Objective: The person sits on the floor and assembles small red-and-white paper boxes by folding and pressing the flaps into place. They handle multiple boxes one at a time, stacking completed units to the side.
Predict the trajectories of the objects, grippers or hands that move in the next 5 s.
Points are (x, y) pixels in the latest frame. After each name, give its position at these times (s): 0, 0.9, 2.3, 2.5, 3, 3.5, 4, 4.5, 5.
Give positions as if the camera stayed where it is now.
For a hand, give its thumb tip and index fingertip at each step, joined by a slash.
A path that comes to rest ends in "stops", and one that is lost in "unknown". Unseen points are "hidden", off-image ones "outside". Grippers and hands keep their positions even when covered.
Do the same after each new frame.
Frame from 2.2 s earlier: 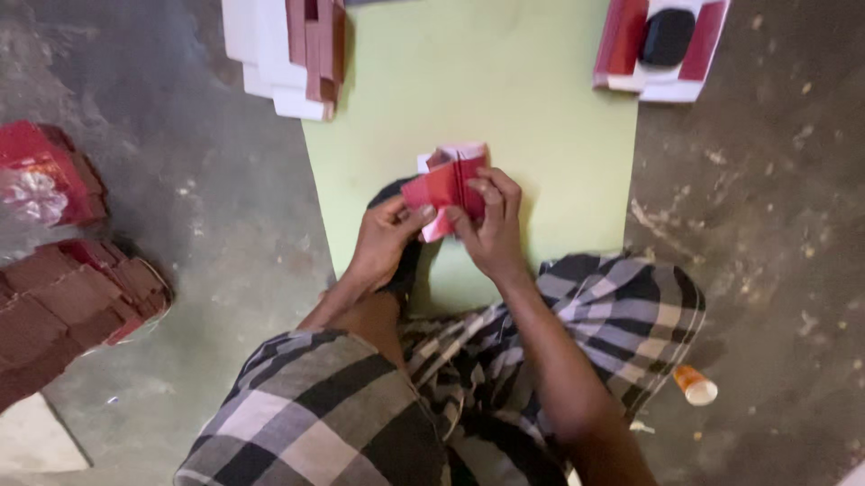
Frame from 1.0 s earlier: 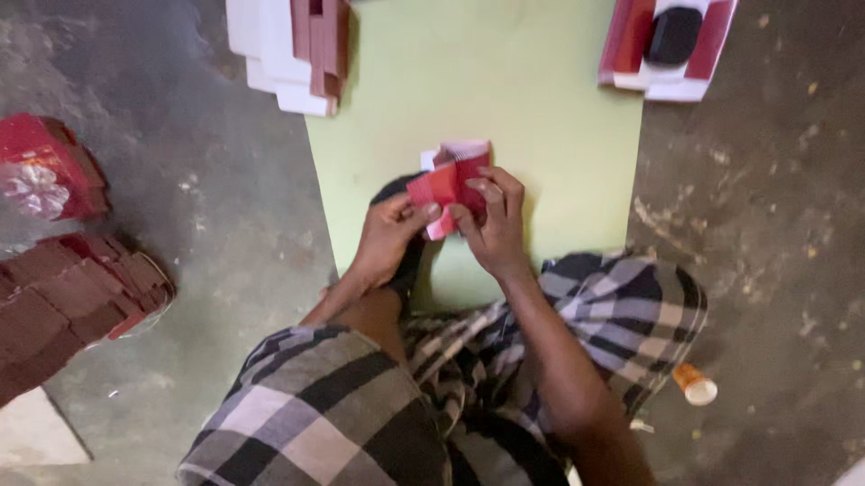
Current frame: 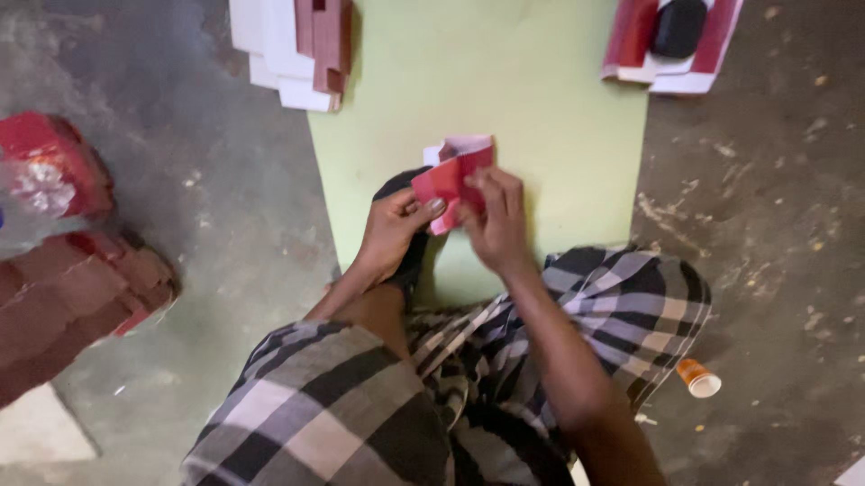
stack of red-and-white paper box blanks: (454, 182) (457, 185) (457, 182) (455, 180) (458, 186) (444, 182) (454, 191) (453, 200) (456, 186)
left hand: (441, 206)/(448, 198) (443, 204)/(448, 199) (438, 205)/(444, 194) (437, 201)/(446, 194) (428, 208)/(431, 200) (423, 214)/(427, 213) stops
right hand: (465, 197)/(478, 176) (478, 192)/(489, 172) (468, 199)/(479, 177) (471, 187)/(480, 171) (481, 262)/(476, 246) (468, 196)/(480, 160) (462, 200)/(505, 151) (456, 197)/(481, 166) (464, 193)/(507, 147)

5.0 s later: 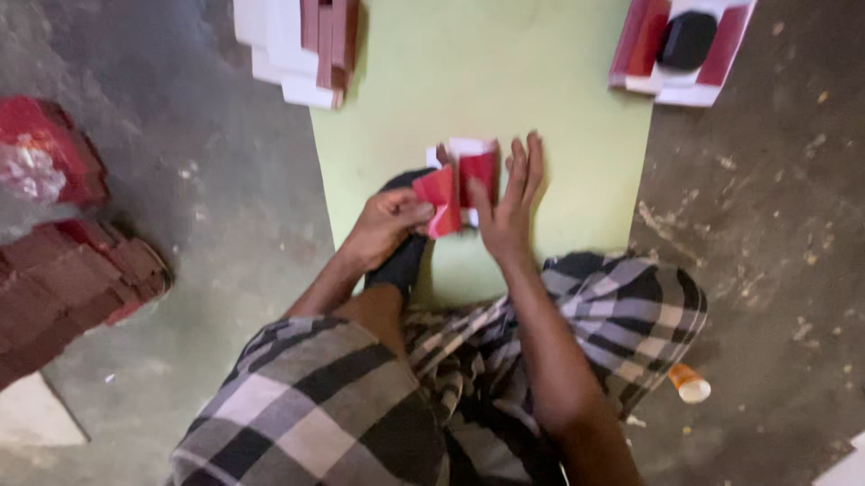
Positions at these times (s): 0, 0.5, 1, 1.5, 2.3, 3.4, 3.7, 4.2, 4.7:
stack of red-and-white paper box blanks: (457, 186) (456, 190) (456, 197) (457, 192) (454, 184) (462, 178) (470, 183) (487, 185) (493, 195)
left hand: (426, 215)/(429, 216) (425, 214)/(432, 208) (427, 214)/(430, 214) (427, 212)/(432, 209) (426, 208)/(429, 209) (473, 213)/(484, 152) (482, 221)/(496, 147) (490, 233)/(500, 142) (502, 236)/(497, 145)
right hand: (465, 194)/(509, 149) (457, 199)/(500, 151) (462, 194)/(510, 145) (457, 198)/(509, 149) (458, 193)/(510, 144) (484, 202)/(502, 181) (488, 201)/(509, 211) (537, 165)/(535, 143) (576, 131)/(547, 110)

